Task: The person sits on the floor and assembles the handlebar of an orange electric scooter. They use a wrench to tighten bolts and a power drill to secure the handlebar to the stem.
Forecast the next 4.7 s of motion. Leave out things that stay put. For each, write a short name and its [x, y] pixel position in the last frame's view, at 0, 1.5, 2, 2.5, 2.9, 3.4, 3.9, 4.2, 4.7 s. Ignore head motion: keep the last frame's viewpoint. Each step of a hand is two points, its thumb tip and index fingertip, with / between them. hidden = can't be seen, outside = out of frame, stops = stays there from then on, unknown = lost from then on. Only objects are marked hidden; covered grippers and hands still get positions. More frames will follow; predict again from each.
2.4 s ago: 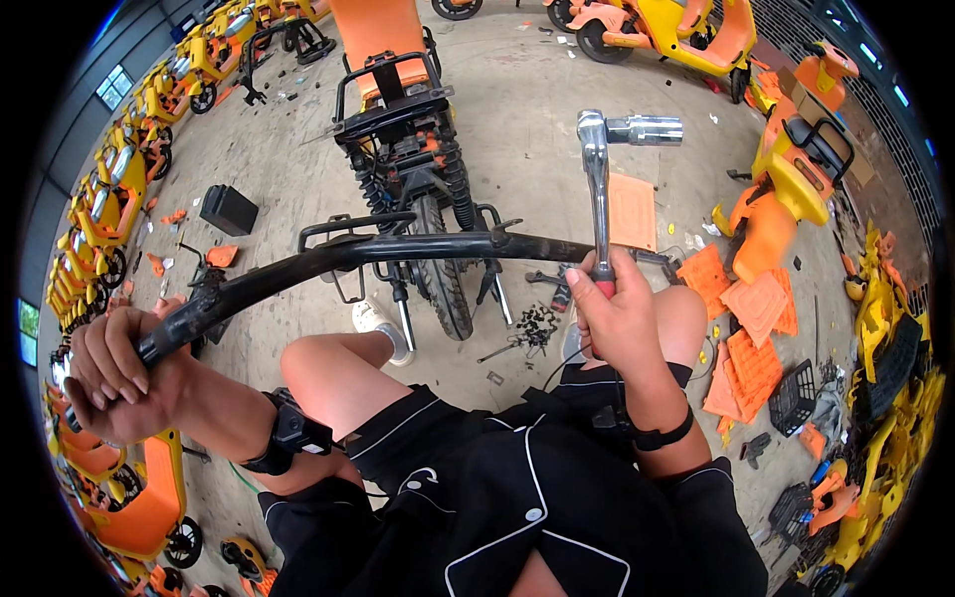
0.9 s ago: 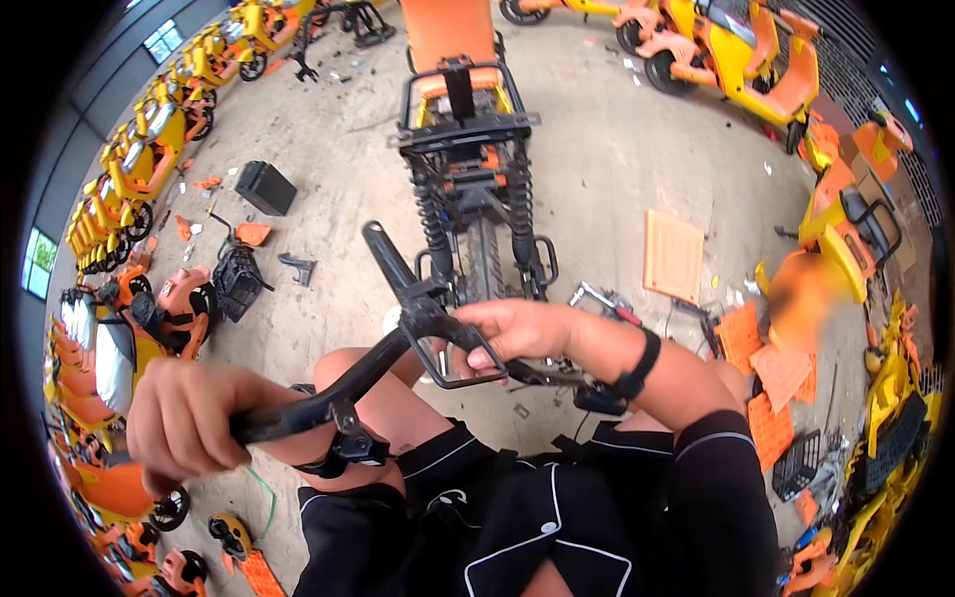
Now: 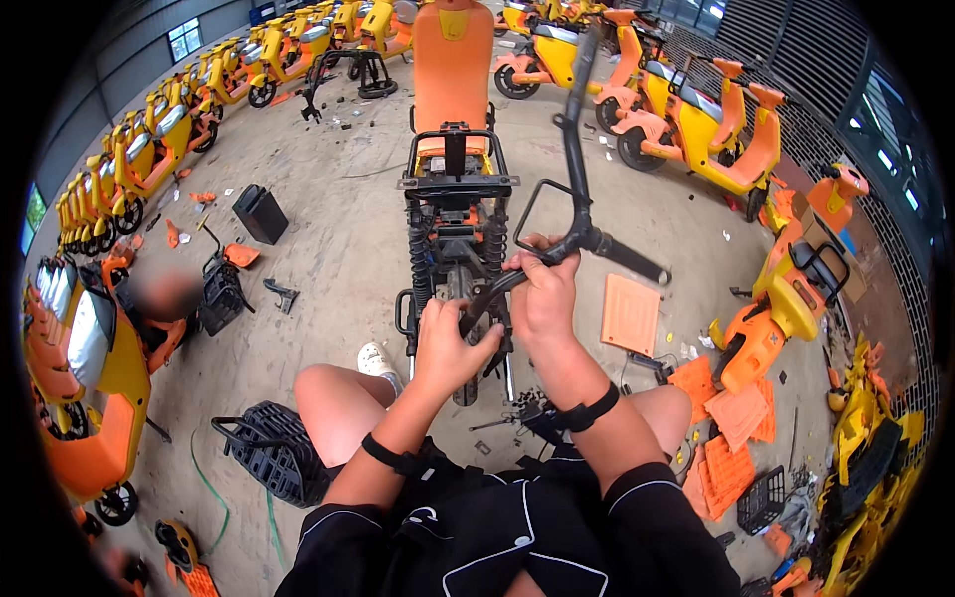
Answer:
black metal handlebar: [585, 236] [456, 243] [458, 228] [464, 223] [464, 222] [463, 221] [465, 226] [460, 224] [458, 223]
left hand: [491, 328]/[466, 307] [391, 255]/[410, 270] [439, 239]/[443, 234] [449, 237]/[449, 230] [450, 234]/[451, 229] [452, 237]/[451, 227] [443, 252]/[454, 256] [469, 269]/[478, 286] [482, 277]/[475, 285]
right hand: [524, 253]/[549, 237] [466, 235]/[450, 250] [463, 215]/[443, 227] [468, 209]/[450, 217] stops

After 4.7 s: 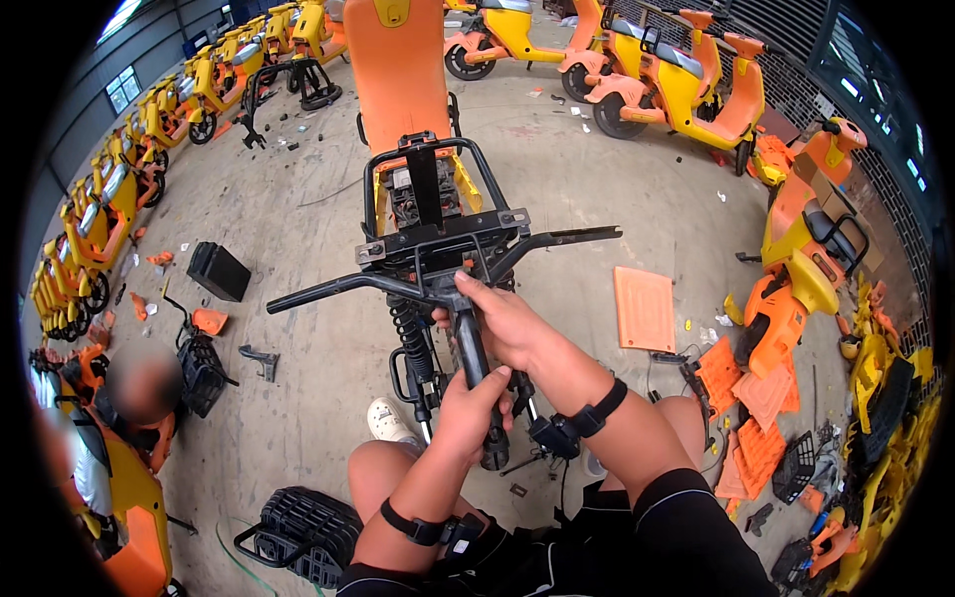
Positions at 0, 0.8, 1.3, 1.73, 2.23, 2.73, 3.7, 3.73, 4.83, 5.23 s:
black metal handlebar: [457, 298] [404, 378] [417, 403] [434, 387] [512, 389] [495, 389] [505, 395] [507, 396] [524, 417] [491, 386]
chrome ratchet wrench with red grip: [604, 378] [604, 378] [581, 375] [592, 341] [622, 390] [642, 394] [623, 324] [623, 327] [635, 387] [703, 360]
left hand: [506, 372]/[498, 382] [424, 391]/[432, 415] [438, 416]/[431, 421] [448, 412]/[441, 408] [502, 419]/[491, 407] [481, 413]/[470, 401] [488, 416]/[478, 404] [490, 416]/[480, 403] [509, 437]/[497, 425] [508, 424]/[502, 426]
right hand: [462, 274]/[441, 296] [565, 381]/[549, 391] [601, 394]/[605, 387] [595, 368]/[598, 372] [634, 407]/[621, 427] [641, 406]/[634, 428] [601, 396]/[605, 389] [601, 399]/[605, 392] [624, 418]/[625, 420] [673, 401]/[674, 398]

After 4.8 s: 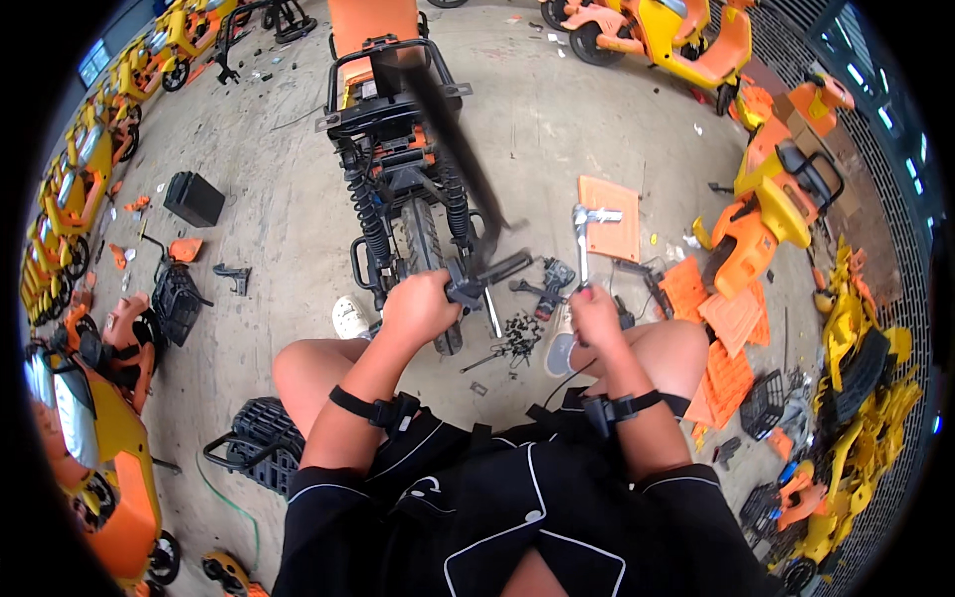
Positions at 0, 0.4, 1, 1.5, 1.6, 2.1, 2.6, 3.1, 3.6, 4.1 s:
black metal handlebar: [469, 281] [432, 242] [405, 218] [403, 173] [403, 168] [402, 153] [403, 147] [402, 150] [404, 141] [405, 139]
chrome ratchet wrench with red grip: [583, 261] [650, 235] [635, 248] [579, 223] [569, 224] [548, 219] [549, 225] [540, 228] stops
left hand: [454, 299]/[442, 289] [449, 280]/[444, 283] [439, 258]/[432, 268] [433, 200]/[430, 217] [431, 195]/[428, 213] [431, 175]/[431, 195] [429, 172]/[427, 187] [430, 172]/[429, 186] [432, 161]/[434, 171] [433, 158]/[435, 167]
right hand: [574, 294]/[576, 298] [622, 276]/[624, 274] [613, 273]/[612, 274] [569, 233]/[565, 236] [561, 229]/[557, 234] [544, 229]/[538, 235] [542, 236]/[541, 241] [534, 239]/[533, 245] stops

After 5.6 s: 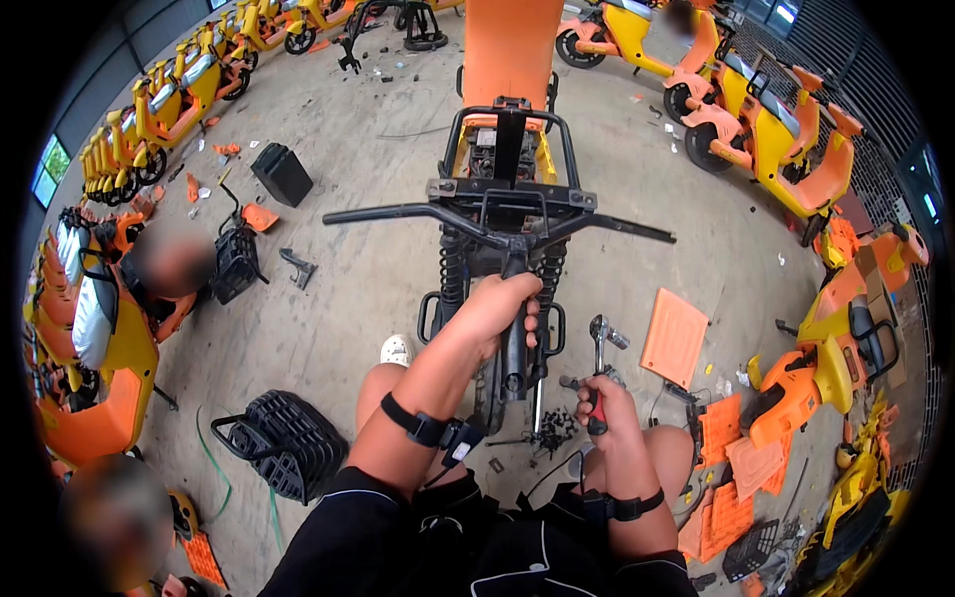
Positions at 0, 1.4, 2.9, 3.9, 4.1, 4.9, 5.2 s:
chrome ratchet wrench with red grip: [598, 367] [661, 293] [434, 225] [638, 281] [615, 295] [622, 295] [622, 353]
left hand: [541, 283]/[536, 292] [551, 311]/[544, 332] [561, 314]/[550, 329] [542, 308]/[528, 330] stops
right hand: [591, 379]/[585, 383] [625, 343]/[633, 342] [477, 219]/[482, 212] [602, 290]/[603, 304] [584, 277]/[585, 288] [598, 278]/[597, 287] [614, 339]/[605, 349]

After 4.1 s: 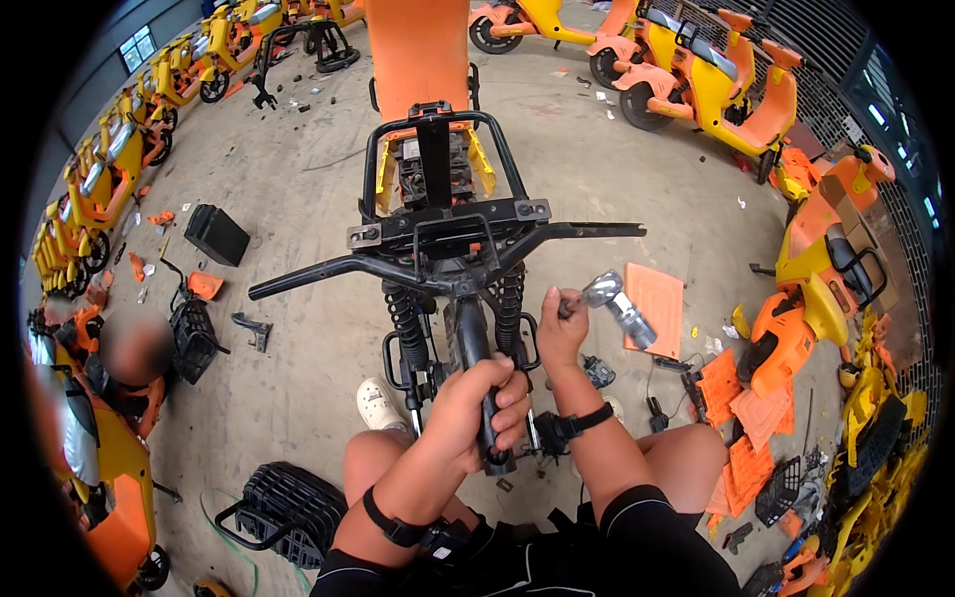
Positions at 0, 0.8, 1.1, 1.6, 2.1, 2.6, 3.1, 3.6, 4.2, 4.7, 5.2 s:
chrome ratchet wrench with red grip: [586, 298] [592, 294] [604, 352] [589, 412] [608, 325] [655, 166] [642, 171] [689, 226] [628, 382] [626, 390] [593, 393]
left hand: [507, 361]/[499, 384] [508, 360]/[506, 376] [505, 359]/[508, 380] [488, 332]/[502, 371] [491, 331]/[501, 368] [499, 335]/[504, 368] [493, 340]/[501, 371] [484, 335]/[501, 372] [444, 333]/[501, 362] [380, 347]/[400, 347] [405, 333]/[422, 331]
right hand: [548, 288]/[552, 298] [564, 283]/[564, 291] [594, 338]/[587, 350] [581, 401]/[576, 409] [589, 339]/[587, 349] [666, 181]/[664, 168] [672, 178]/[669, 173] [680, 231]/[682, 241] [622, 362]/[622, 368] [619, 375]/[618, 381] [584, 394]/[584, 401]

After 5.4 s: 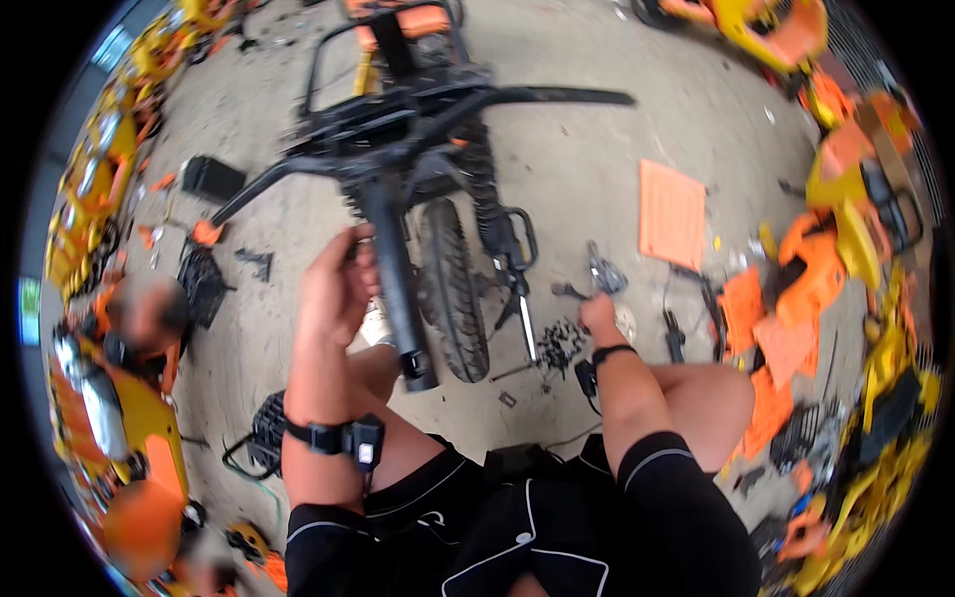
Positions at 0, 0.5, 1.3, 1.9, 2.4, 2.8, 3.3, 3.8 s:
chrome ratchet wrench with red grip: [595, 287] [571, 272] [559, 293] stops
left hand: [340, 237]/[364, 235] [347, 243]/[362, 244] [291, 236]/[322, 225] [332, 183]/[351, 185] [339, 172]/[358, 176] [343, 171]/[363, 176] [337, 170]/[360, 178] [333, 180]/[361, 186]
right hand: [581, 303]/[585, 304] [569, 294]/[579, 284] [310, 252]/[284, 225] [292, 145]/[290, 133] [296, 141]/[294, 136] [298, 141]/[296, 133] [290, 145]/[289, 134] outside

